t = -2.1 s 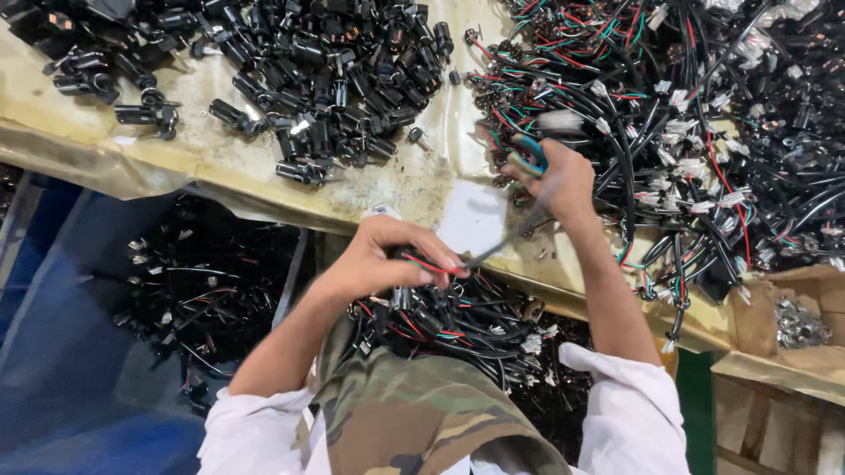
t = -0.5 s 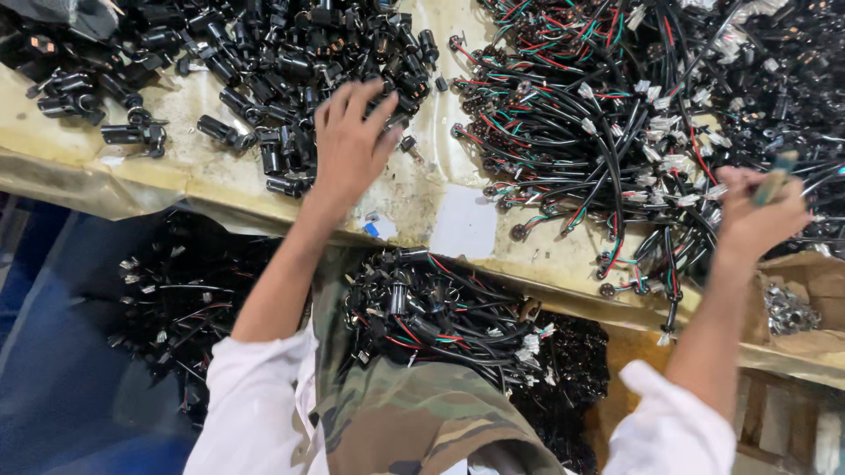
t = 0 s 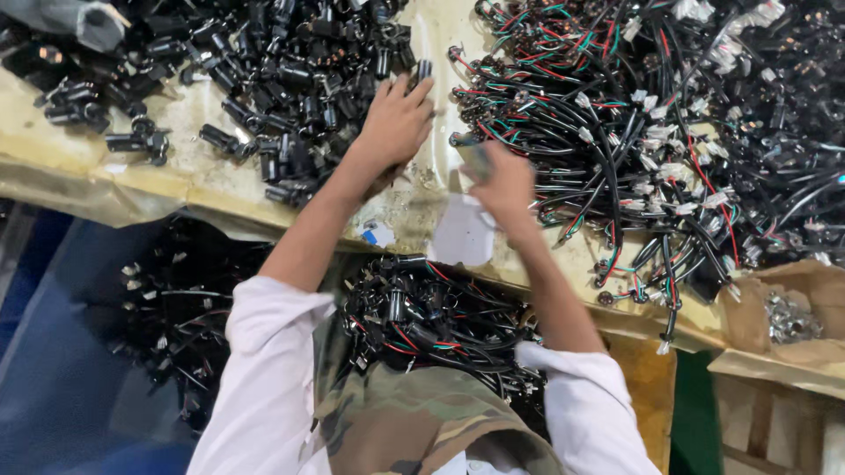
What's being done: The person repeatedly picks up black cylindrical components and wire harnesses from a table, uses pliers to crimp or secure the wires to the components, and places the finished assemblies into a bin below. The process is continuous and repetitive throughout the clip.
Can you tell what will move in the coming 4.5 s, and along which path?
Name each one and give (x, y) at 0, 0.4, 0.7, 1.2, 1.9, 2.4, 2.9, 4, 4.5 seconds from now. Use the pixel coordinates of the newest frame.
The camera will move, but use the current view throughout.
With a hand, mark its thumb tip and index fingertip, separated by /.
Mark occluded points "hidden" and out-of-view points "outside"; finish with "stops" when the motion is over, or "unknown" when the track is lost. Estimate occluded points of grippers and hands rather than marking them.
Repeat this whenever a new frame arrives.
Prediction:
blue and yellow handled pliers: (474, 158) (453, 145) (450, 222) (467, 237) (547, 323) (610, 296) (480, 238) (685, 286) (582, 297)
black cylindrical switch: hidden hidden (431, 118) (439, 231) (460, 305) (472, 336) hidden hidden hidden
black wire harness: hidden hidden (517, 207) (520, 206) (501, 250) (510, 264) hidden hidden hidden
black cylindrical switch: hidden hidden hidden hidden hidden hidden hidden (453, 241) (449, 265)
black wire harness: hidden hidden hidden hidden hidden hidden hidden (601, 177) (527, 216)
left hand: (428, 125)/(425, 109) (436, 105)/(406, 94) (447, 132)/(436, 105) (461, 251)/(450, 220) (477, 316)/(470, 303) (482, 358)/(479, 331) (412, 192)/(424, 169) (445, 229)/(467, 237) (463, 279)/(471, 265)
right hand: (465, 179)/(478, 151) (455, 166)/(466, 138) (456, 237)/(461, 215) (462, 247)/(475, 231) (501, 340)/(514, 313) (615, 323)/(567, 322) (474, 236)/(478, 226) (597, 281)/(623, 259) (508, 283)/(531, 274)

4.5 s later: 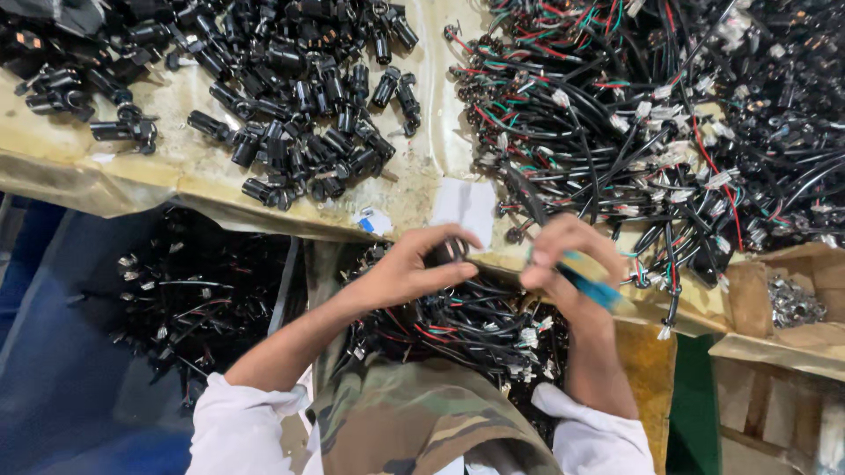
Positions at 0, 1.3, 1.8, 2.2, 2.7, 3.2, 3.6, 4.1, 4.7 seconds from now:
blue and yellow handled pliers: (585, 284) (564, 376) (492, 347) (597, 252) (615, 179) (515, 216) (534, 182) (452, 230) (489, 232)
black cylindrical switch: (448, 252) (481, 335) (452, 331) (428, 328) (395, 324) stops
black wire harness: (528, 201) (510, 268) (504, 267) (512, 325) (477, 360) stops
black cylindrical switch: hidden hidden hidden hidden hidden hidden (417, 194) (421, 184) (425, 226)
black wire harness: hidden hidden hidden hidden (582, 157) (530, 183) (546, 159) (541, 203) (551, 201)
left hand: (462, 267)/(470, 252) (478, 336)/(485, 320) (459, 321)/(467, 306) (444, 366)/(469, 361) (374, 265)/(367, 230) (353, 165)/(304, 116) (421, 184)/(416, 152) (402, 197)/(423, 178) (448, 240)/(449, 225)
right hand: (508, 270)/(532, 260) (555, 367)/(539, 355) (474, 317)/(491, 322) (557, 238)/(599, 226) (573, 184)/(589, 191) (492, 216)/(505, 199) (504, 181)/(505, 177) (462, 247)/(463, 216) (476, 241)/(484, 225)

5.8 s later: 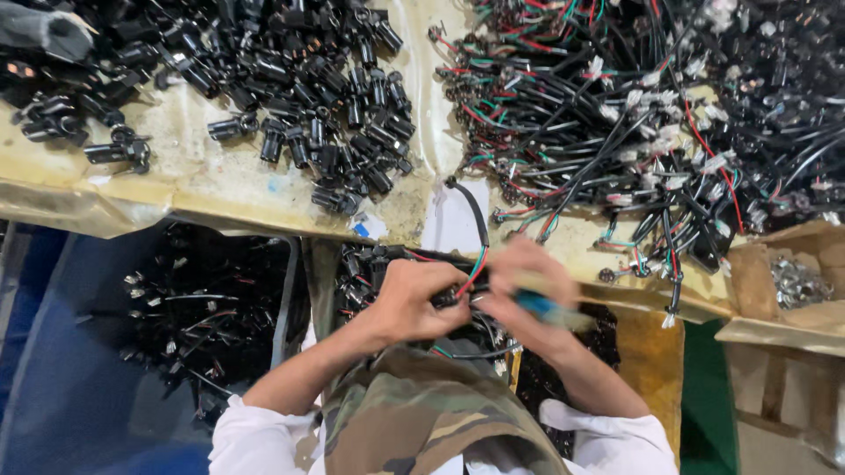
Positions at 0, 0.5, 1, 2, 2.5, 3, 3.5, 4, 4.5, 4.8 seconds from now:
blue and yellow handled pliers: (544, 306) (583, 299) (502, 198) (491, 293) (600, 310) (575, 202) (647, 153) (453, 212) (462, 224) (473, 231)
black cylindrical switch: (445, 298) (457, 330) hidden hidden hidden hidden hidden hidden hidden hidden
black wire harness: (478, 227) (493, 259) hidden hidden hidden hidden hidden hidden hidden hidden
black cylindrical switch: hidden hidden hidden (442, 291) (465, 323) (395, 350) hidden hidden hidden hidden
black wire harness: hidden hidden (531, 159) (489, 176) (501, 251) (481, 327) hidden hidden hidden hidden
black cylindrical switch: hidden hidden hidden hidden hidden hidden hidden (391, 145) (405, 198) (421, 218)
black wire harness: hidden hidden hidden hidden hidden hidden (552, 191) (526, 149) (521, 149) (510, 148)
left hand: (466, 304)/(465, 287) (462, 353)/(458, 327) (379, 229)/(408, 201) (456, 317)/(454, 297) (478, 332)/(466, 321) (411, 384)/(433, 368) (394, 214)/(402, 196) (400, 159)/(391, 136) (427, 221)/(402, 188) (416, 215)/(433, 194)
right hand: (475, 306)/(500, 289) (554, 313)/(534, 308) (470, 212)/(478, 205) (471, 303)/(474, 285) (605, 309)/(555, 309) (520, 209)/(530, 217) (613, 132)/(619, 137) (451, 225)/(465, 199) (462, 230)/(464, 213) (470, 241)/(482, 218)

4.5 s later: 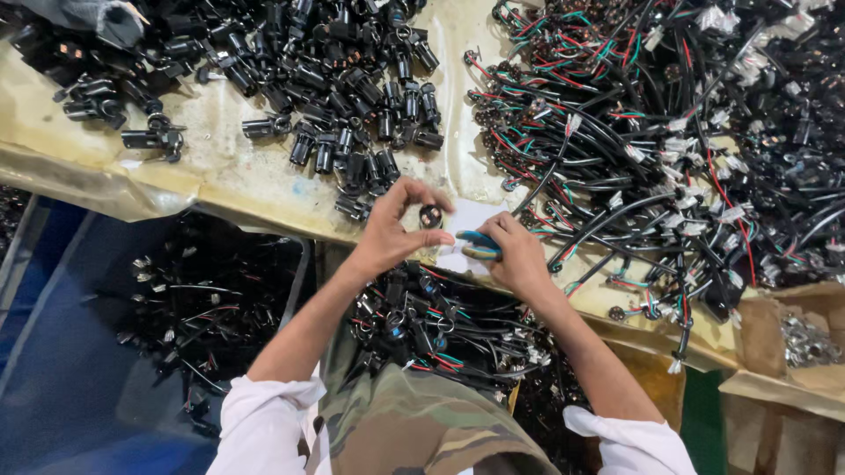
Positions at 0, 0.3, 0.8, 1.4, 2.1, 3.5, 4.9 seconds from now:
blue and yellow handled pliers: (478, 245) (489, 254) (502, 321) (501, 312) (600, 373) (492, 234) (516, 316)
black cylindrical switch: (430, 216) (443, 238) (461, 327) (460, 321) (489, 348) hidden hidden
black wire harness: (544, 178) (534, 176) (458, 262) (429, 269) (474, 290) hidden hidden
black cylindrical switch: hidden hidden hidden hidden hidden (416, 159) (464, 324)
black wire harness: hidden hidden hidden hidden hidden (537, 223) (484, 243)
left hand: (450, 242)/(428, 207) (440, 235)/(457, 215) (465, 357)/(477, 334) (471, 345)/(485, 335) (507, 367)/(484, 350) (417, 174)/(426, 147) (480, 350)/(470, 330)
right hand: (478, 251)/(482, 235) (485, 263)/(499, 242) (474, 353)/(479, 323) (469, 313)/(486, 301) (599, 388)/(556, 374) (470, 246)/(487, 241) (482, 328)/(481, 318)

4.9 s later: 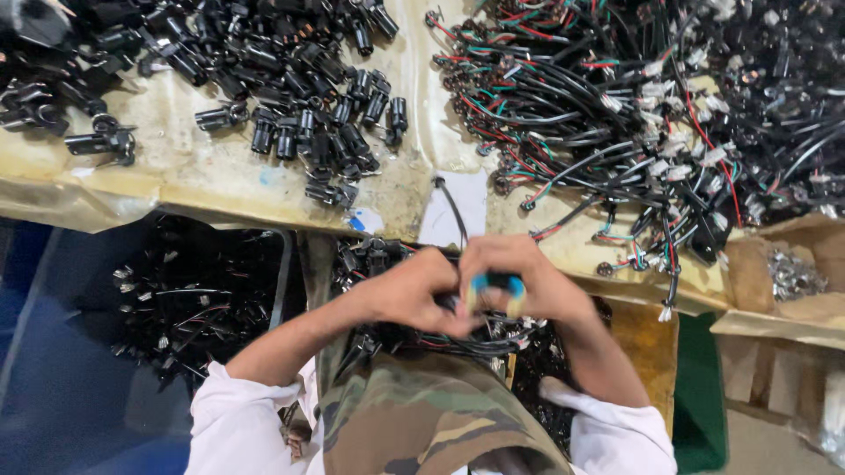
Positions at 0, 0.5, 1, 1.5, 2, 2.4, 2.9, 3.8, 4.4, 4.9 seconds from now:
blue and yellow handled pliers: (495, 289) (583, 319) (503, 182) (462, 211) (469, 235) (471, 238) (475, 261) (565, 225) (445, 212) (446, 233)
black cylindrical switch: (446, 302) (467, 346) (406, 355) hidden hidden hidden hidden hidden hidden hidden
black wire harness: (457, 218) (480, 247) (474, 355) hidden hidden hidden hidden hidden hidden hidden
black cylindrical switch: (397, 116) (397, 116) (397, 116) (415, 133) (423, 227) (427, 250) (428, 282) (407, 390) hidden hidden
black wire harness: hidden hidden hidden (560, 216) (546, 217) (551, 216) (462, 230) (493, 349) hidden hidden
black cylindrical switch: (325, 193) (325, 193) (325, 193) (325, 193) (325, 193) (325, 193) (325, 193) (325, 193) (319, 201) (396, 222)
left hand: (465, 326)/(453, 307) (492, 359)/(470, 341) (396, 377)/(437, 339) (420, 148)/(415, 121) (446, 242)/(435, 211) (447, 261)/(453, 241) (449, 299)/(433, 282) (429, 405)/(441, 380) (317, 217)/(309, 189) (396, 239)/(397, 207)
right hand: (462, 304)/(459, 295) (593, 350)/(536, 351) (506, 179)/(516, 168) (473, 224)/(466, 200) (463, 237)/(479, 224) (473, 245)/(478, 226) (443, 265)/(459, 257) (514, 248)/(532, 259) (434, 225)/(455, 216) (450, 238)/(458, 221)

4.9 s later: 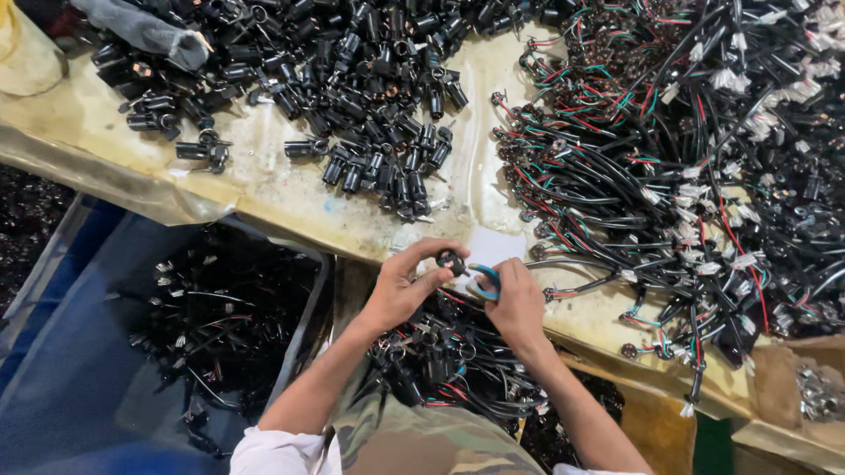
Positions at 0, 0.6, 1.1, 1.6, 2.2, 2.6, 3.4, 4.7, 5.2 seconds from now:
blue and yellow handled pliers: (483, 281) (519, 336) (617, 376) (595, 214) (785, 236) (494, 270) (613, 322) (647, 369) (564, 246)
black cylindrical switch: (450, 261) (469, 329) (502, 377) hidden hidden hidden hidden hidden hidden
black wire harness: (581, 286) (471, 262) (513, 289) (507, 339) hidden hidden hidden hidden hidden
black cylindrical switch: hidden hidden hidden hidden (466, 108) (471, 129) (480, 290) (512, 397) (444, 377)
black wire harness: hidden hidden hidden hidden (667, 241) (579, 224) (577, 239) (562, 327) (524, 374)
left hand: (449, 276)/(453, 248) (480, 360)/(480, 340) (522, 397)/(511, 374) (445, 346)/(483, 312) (448, 111)/(436, 78) (467, 152)/(468, 123) (512, 311)/(491, 277) (527, 406)/(517, 389) (448, 386)/(484, 389)
right hand: (486, 286)/(497, 271) (486, 320)/(496, 315) (619, 399)/(566, 391) (584, 219)/(600, 219) (705, 231)/(710, 222) (498, 291)/(505, 263) (546, 307)/(568, 295) (669, 392)/(602, 399) (566, 246)/(573, 234)

